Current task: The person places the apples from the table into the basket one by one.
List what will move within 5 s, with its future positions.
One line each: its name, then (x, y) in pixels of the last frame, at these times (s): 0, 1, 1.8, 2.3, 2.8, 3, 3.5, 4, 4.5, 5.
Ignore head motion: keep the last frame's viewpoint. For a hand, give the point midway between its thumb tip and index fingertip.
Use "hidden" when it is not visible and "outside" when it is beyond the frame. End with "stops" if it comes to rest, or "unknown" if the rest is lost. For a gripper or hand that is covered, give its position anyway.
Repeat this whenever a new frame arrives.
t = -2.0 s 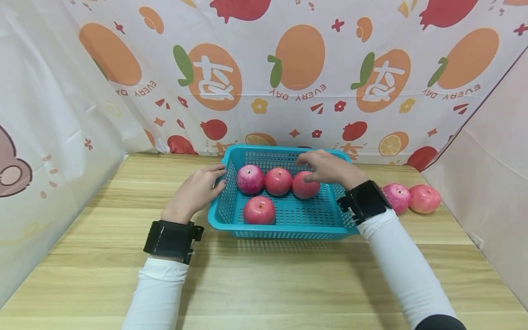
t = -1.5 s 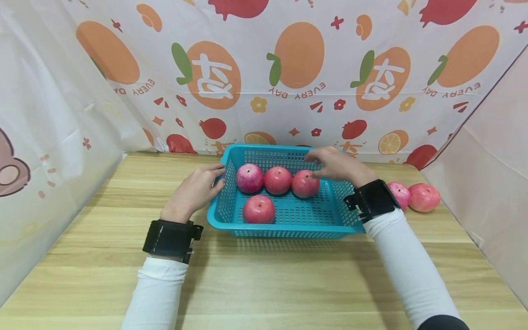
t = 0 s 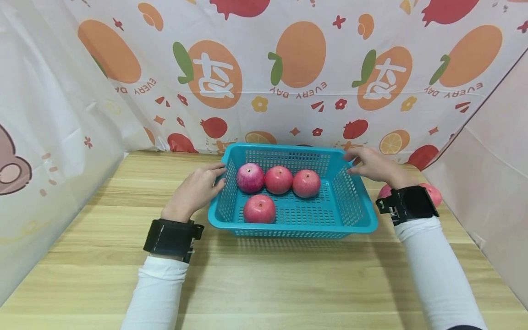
right hand: (333, 166) (351, 171) (358, 172) (366, 177) (372, 183) (372, 186) (373, 190) (370, 195) (369, 195) (368, 190)

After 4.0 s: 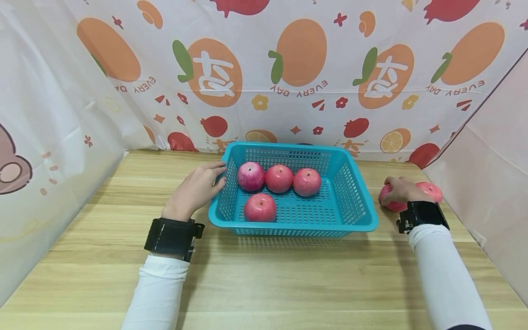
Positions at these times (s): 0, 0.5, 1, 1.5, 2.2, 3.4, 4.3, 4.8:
magenta streaked apple: (394, 198) (393, 197) (392, 192) (391, 187) (389, 180) (383, 168) (377, 166) (372, 164)
right hand: (371, 194) (370, 194) (369, 189) (368, 182) (368, 176) (362, 165) (356, 162) (351, 160)

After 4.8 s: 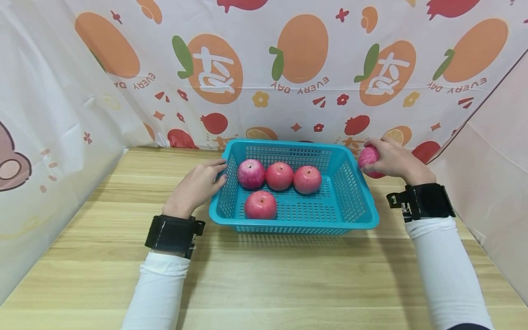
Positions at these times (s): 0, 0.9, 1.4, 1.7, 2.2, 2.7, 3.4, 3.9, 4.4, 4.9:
magenta streaked apple: (373, 162) (363, 161) (356, 161) (353, 160) (348, 160) (342, 161) (331, 164) (326, 164) (319, 167) (312, 173)
right hand: (352, 158) (342, 157) (334, 158) (331, 158) (326, 158) (320, 160) (309, 164) (304, 165) (298, 169) (290, 174)

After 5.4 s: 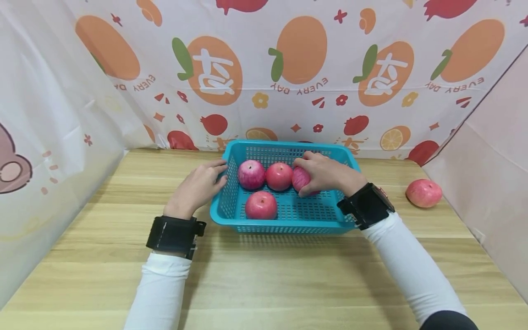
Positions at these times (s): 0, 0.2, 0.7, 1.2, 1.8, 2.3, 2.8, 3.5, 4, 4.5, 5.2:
magenta streaked apple: (305, 180) (304, 182) (300, 190) (298, 200) (296, 204) (291, 206) (284, 208) stops
right hand: (282, 182) (280, 184) (274, 191) (273, 200) (271, 205) (270, 206) (266, 209) (268, 198) (281, 183) (290, 178) (314, 167)

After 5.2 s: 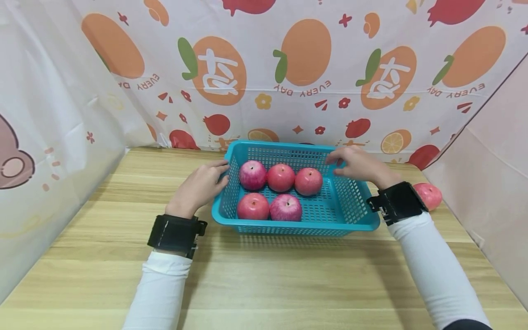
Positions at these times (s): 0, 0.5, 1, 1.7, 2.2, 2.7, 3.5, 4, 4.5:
right hand: (316, 169) (333, 166) (345, 167) (359, 169) (369, 169) (380, 171) (397, 177) (403, 183) (406, 190)

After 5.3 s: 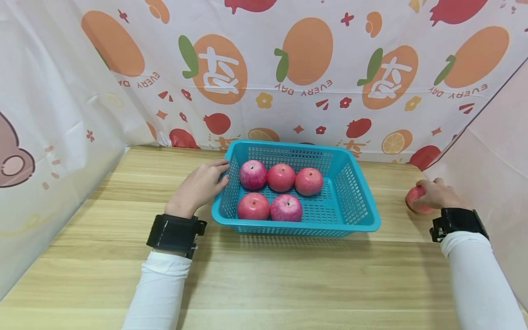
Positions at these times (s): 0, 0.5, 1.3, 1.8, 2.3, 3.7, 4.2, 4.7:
coral red apple: (421, 200) (416, 208) (416, 209) (413, 201) (411, 190) (402, 171) (395, 169) (388, 164)
right hand: (402, 195) (391, 203) (391, 203) (391, 196) (389, 186) (380, 165) (374, 161) (367, 158)

